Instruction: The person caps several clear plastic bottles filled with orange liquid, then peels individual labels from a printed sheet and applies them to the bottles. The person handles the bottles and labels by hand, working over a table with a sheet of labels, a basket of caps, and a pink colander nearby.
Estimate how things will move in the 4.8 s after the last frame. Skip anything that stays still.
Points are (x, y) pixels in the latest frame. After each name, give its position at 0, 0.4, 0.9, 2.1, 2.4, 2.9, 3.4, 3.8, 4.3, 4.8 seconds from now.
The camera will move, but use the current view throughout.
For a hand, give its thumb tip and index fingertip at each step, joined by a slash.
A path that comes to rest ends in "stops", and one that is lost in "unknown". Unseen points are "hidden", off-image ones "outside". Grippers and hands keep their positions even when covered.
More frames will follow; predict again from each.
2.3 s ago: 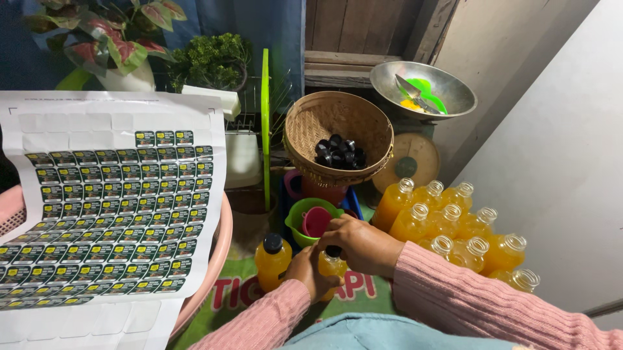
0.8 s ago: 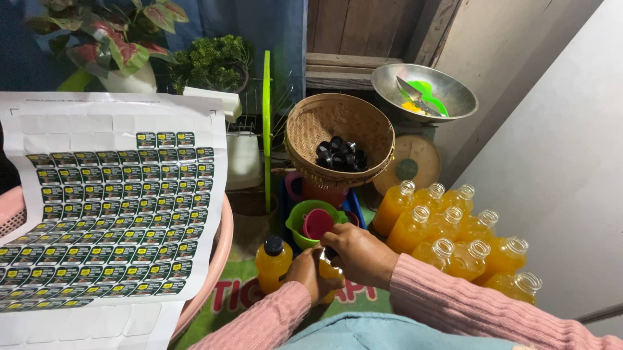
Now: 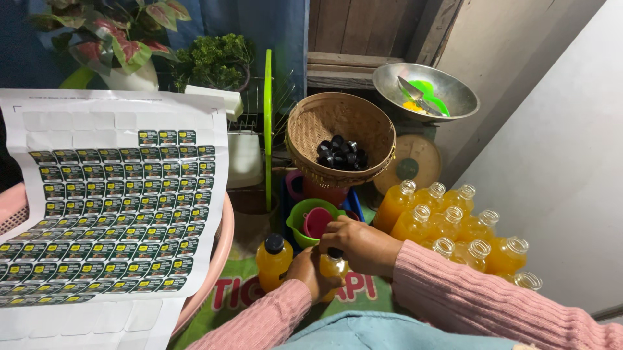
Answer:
clear plastic bottle of orange drink: (333, 272) (332, 272) (332, 274) (340, 279) (339, 280) (342, 285) (342, 285) (342, 285) (338, 278) (334, 282)
left hand: (345, 285)/(332, 254) (344, 286)/(330, 252) (344, 287)/(329, 251) (329, 257)/(339, 227) (327, 254)/(334, 225) (326, 251)/(326, 208) (357, 200)/(342, 132) (351, 206)/(341, 141) (338, 267)/(318, 213) (324, 268)/(319, 216)
right hand: (349, 255)/(322, 254) (338, 261)/(317, 250) (338, 262)/(314, 247) (339, 259)/(328, 247) (336, 266)/(330, 234) (335, 244)/(335, 210) (369, 205)/(404, 141) (360, 211)/(389, 148) (347, 245)/(344, 219) (336, 260)/(329, 237)

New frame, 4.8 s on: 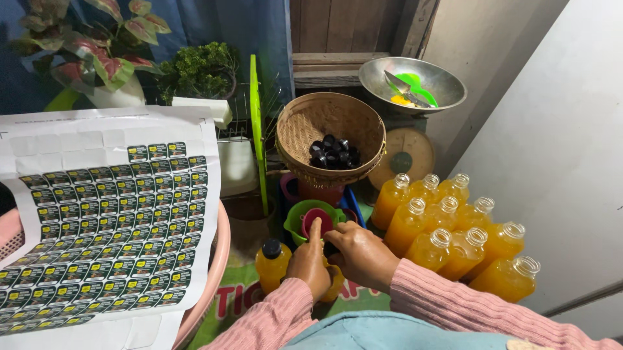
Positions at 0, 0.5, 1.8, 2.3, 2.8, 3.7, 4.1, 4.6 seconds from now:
clear plastic bottle of orange drink: (333, 282) (325, 282) (258, 299) stops
black bottle cap: (331, 250) (330, 252) (317, 251) stops
white sheet of printed labels: (111, 227) (111, 227) (111, 227) (111, 227) (111, 227) (111, 227) (111, 227) (115, 241)
left hand: (323, 270)/(314, 217) (304, 246)/(311, 224) (295, 232)/(265, 177) (286, 288)/(254, 220) (211, 289)/(178, 237) (36, 315)/(48, 314) (37, 324)/(38, 316) (58, 337)/(61, 338)
right hand: (333, 261)/(325, 238) (329, 266)/(322, 241) (317, 233)/(329, 163) (295, 285)/(302, 206) (225, 290)/(231, 211) outside/(59, 347) outside/(124, 324) (160, 349)/(173, 305)

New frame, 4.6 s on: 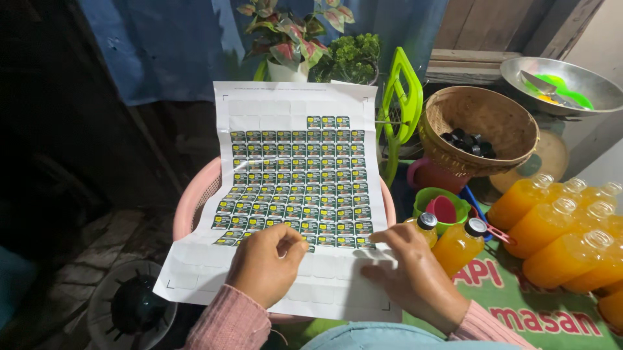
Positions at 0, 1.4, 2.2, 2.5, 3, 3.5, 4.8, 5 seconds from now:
white sheet of printed labels: (292, 194) (299, 184) (305, 181) (304, 180) (302, 178) (304, 178) stops
left hand: (306, 248)/(302, 250) (308, 247)/(315, 240) (324, 262)/(330, 253) (326, 265)/(328, 252) (328, 265)/(329, 254) (328, 265)/(331, 253) (335, 269)/(332, 254) (336, 269)/(334, 255)
right hand: (365, 274)/(372, 243) (389, 257)/(390, 247) (336, 273)/(343, 263) (335, 272)/(341, 263) (342, 271)/(339, 264) (343, 272)/(341, 266) (346, 267)/(343, 262) (344, 271)/(345, 268)

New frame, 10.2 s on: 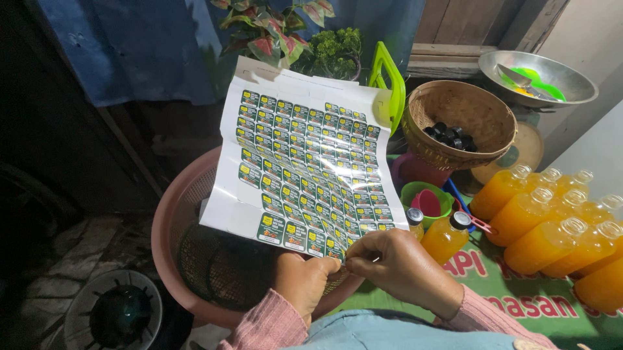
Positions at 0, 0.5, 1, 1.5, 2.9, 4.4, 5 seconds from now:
white sheet of printed labels: (306, 167) (314, 186) (321, 183) (321, 183) (325, 167) (342, 163) (346, 157)
left hand: (336, 264)/(336, 250) (324, 270)/(317, 282) (322, 196)/(321, 144) (326, 203)/(323, 144) (358, 235)/(358, 179) (383, 201)/(385, 188) (381, 202)/(384, 193)
right hand: (353, 265)/(350, 260) (356, 247)/(349, 221) (370, 226)/(387, 165) (374, 230)/(390, 167) (416, 229)/(415, 219) (412, 216)/(397, 218) (408, 209)/(393, 206)

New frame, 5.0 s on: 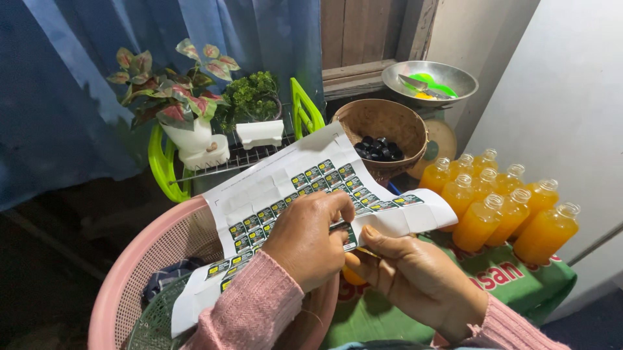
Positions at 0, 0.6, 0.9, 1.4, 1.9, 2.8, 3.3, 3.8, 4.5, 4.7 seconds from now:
left hand: (344, 233)/(344, 223) (339, 236)/(341, 225) (341, 244)/(337, 231) (337, 239)/(339, 229) (332, 241)/(338, 232) (338, 234)/(341, 224) (332, 243)/(332, 237) (331, 244)/(335, 237) (357, 243)/(339, 266) (351, 226)/(361, 232)
right hand: (370, 229)/(356, 229) (369, 234)/(354, 233) (369, 236)/(355, 234) (369, 235)/(359, 237) (369, 234)/(362, 238) (368, 234)/(357, 235) (366, 235)/(356, 240) (368, 236)/(355, 241) (379, 216)/(363, 216) (381, 214)/(362, 215)

